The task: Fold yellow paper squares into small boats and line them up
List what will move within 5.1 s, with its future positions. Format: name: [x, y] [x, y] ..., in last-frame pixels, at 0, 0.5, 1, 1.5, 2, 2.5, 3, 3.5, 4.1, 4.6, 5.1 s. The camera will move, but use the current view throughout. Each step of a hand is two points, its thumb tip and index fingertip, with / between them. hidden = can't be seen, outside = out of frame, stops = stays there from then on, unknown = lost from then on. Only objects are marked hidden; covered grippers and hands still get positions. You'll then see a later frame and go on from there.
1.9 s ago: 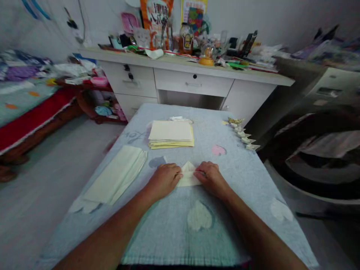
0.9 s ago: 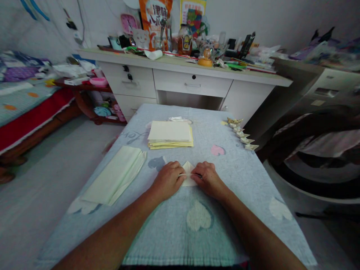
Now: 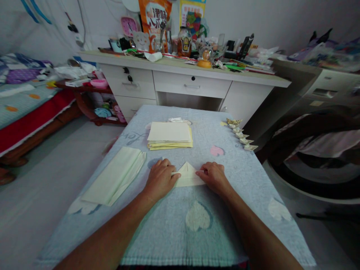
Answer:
pale yellow folded paper sheet: [187, 175] [189, 177] [191, 175] [186, 176] [183, 176] [187, 176] [186, 176] [186, 173] [191, 167] [190, 165] [186, 170]
left hand: [179, 175]/[174, 177] [179, 177]/[189, 174] [184, 182]/[190, 181] [183, 176]/[185, 178] [174, 177]/[171, 170] [171, 178]/[172, 172] [172, 178]/[175, 173] [185, 174]/[186, 171] [192, 176]/[192, 167] [189, 176]/[188, 159] [171, 178]/[179, 178]
right hand: [198, 172]/[201, 175] [199, 172]/[203, 175] [202, 168]/[201, 166] [190, 175]/[190, 173] [183, 176]/[189, 168] [203, 174]/[208, 156] [194, 178]/[197, 169] [196, 169]/[199, 165] [194, 171]/[191, 167] [199, 171]/[197, 169] [202, 179]/[193, 176]

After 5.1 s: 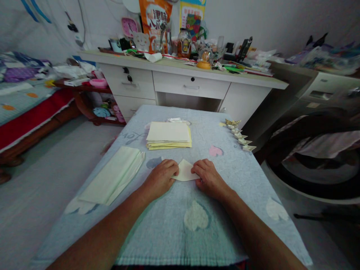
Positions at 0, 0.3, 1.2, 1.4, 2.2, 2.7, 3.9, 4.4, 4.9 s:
left hand: [170, 178]/[177, 178] [180, 180]/[187, 179] [178, 172]/[177, 177] [177, 172]/[176, 175] [176, 172]/[174, 174] [176, 172]/[182, 169] [183, 178]/[190, 177] [182, 174]/[185, 175] [180, 174]/[177, 173]
right hand: [201, 179]/[192, 176] [198, 179]/[189, 176] [196, 170]/[197, 172] [196, 169]/[197, 171] [196, 168]/[199, 171] [196, 168]/[199, 171] [197, 169]/[194, 169] [187, 171]/[189, 171] [187, 172]/[189, 171]

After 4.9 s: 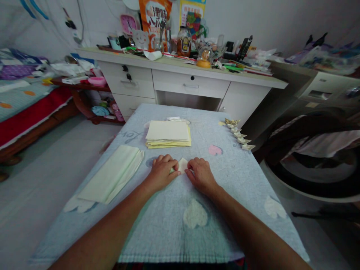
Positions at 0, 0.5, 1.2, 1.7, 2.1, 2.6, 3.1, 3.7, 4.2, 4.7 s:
left hand: [179, 173]/[177, 171] [168, 170]/[165, 167] [172, 176]/[169, 170] [172, 171]/[169, 172] [172, 171]/[169, 171] [172, 171]/[169, 171] [170, 172]/[173, 165] [170, 174]/[177, 174] [177, 172]/[173, 175] [171, 172]/[171, 172]
right hand: [187, 170]/[189, 170] [184, 170]/[188, 170] [181, 171]/[188, 168] [181, 171]/[183, 170] [177, 172]/[183, 170] [174, 171]/[182, 168] [192, 170]/[194, 154] [202, 159]/[202, 154] [181, 170]/[184, 169] [193, 169]/[200, 159]

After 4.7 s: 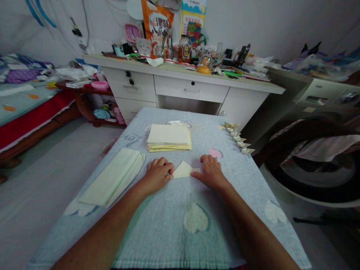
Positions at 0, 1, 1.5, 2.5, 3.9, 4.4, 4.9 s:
left hand: [171, 176]/[172, 175] [163, 168]/[167, 168] [189, 182]/[183, 162] [177, 171]/[177, 157] [182, 177]/[187, 176] [179, 178]/[182, 180] [181, 175]/[182, 175]
right hand: [193, 173]/[201, 163] [190, 169]/[187, 170] [190, 168]/[188, 169] [187, 175]/[186, 170] [190, 168]/[187, 163] [191, 177]/[188, 178] [191, 176]/[187, 176]

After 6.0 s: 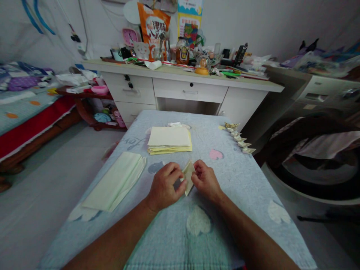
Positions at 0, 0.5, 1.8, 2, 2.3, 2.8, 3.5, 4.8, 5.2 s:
pale yellow folded paper sheet: [188, 178] [183, 179] [186, 179] [184, 179] [184, 179] [185, 181] [187, 181] [178, 166] [180, 166]
left hand: [184, 180]/[182, 180] [180, 174]/[185, 168] [185, 178]/[183, 171] [185, 176]/[181, 166] [184, 178]/[182, 169] [183, 180]/[185, 177] [185, 178]/[186, 179] [178, 174]/[178, 167] [180, 176]/[172, 152]
right hand: [193, 175]/[193, 173] [189, 178]/[189, 173] [191, 179]/[186, 173] [190, 183]/[184, 174] [191, 174]/[187, 166] [189, 174]/[187, 174] [191, 172]/[191, 175] [190, 174]/[182, 163] [187, 176]/[182, 173]

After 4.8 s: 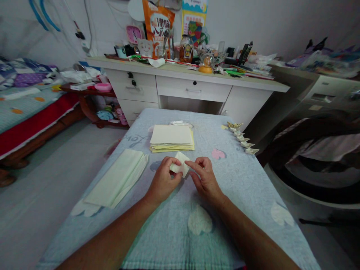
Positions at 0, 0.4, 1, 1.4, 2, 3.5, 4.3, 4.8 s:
pale yellow folded paper sheet: [181, 164] [183, 165] [184, 166] [184, 166] [183, 166] [188, 168] [186, 171] [186, 177]
left hand: [180, 172]/[180, 165] [182, 174]/[175, 150] [187, 175]/[179, 155] [186, 175]/[177, 153] [187, 177]/[181, 156] [188, 174]/[187, 170] [187, 177]/[184, 174] [176, 177]/[187, 172]
right hand: [193, 173]/[185, 162] [190, 175]/[185, 171] [193, 175]/[188, 175] [193, 175]/[188, 175] [191, 177]/[188, 170] [188, 178]/[186, 173] [187, 178]/[189, 175] [192, 172]/[195, 168]

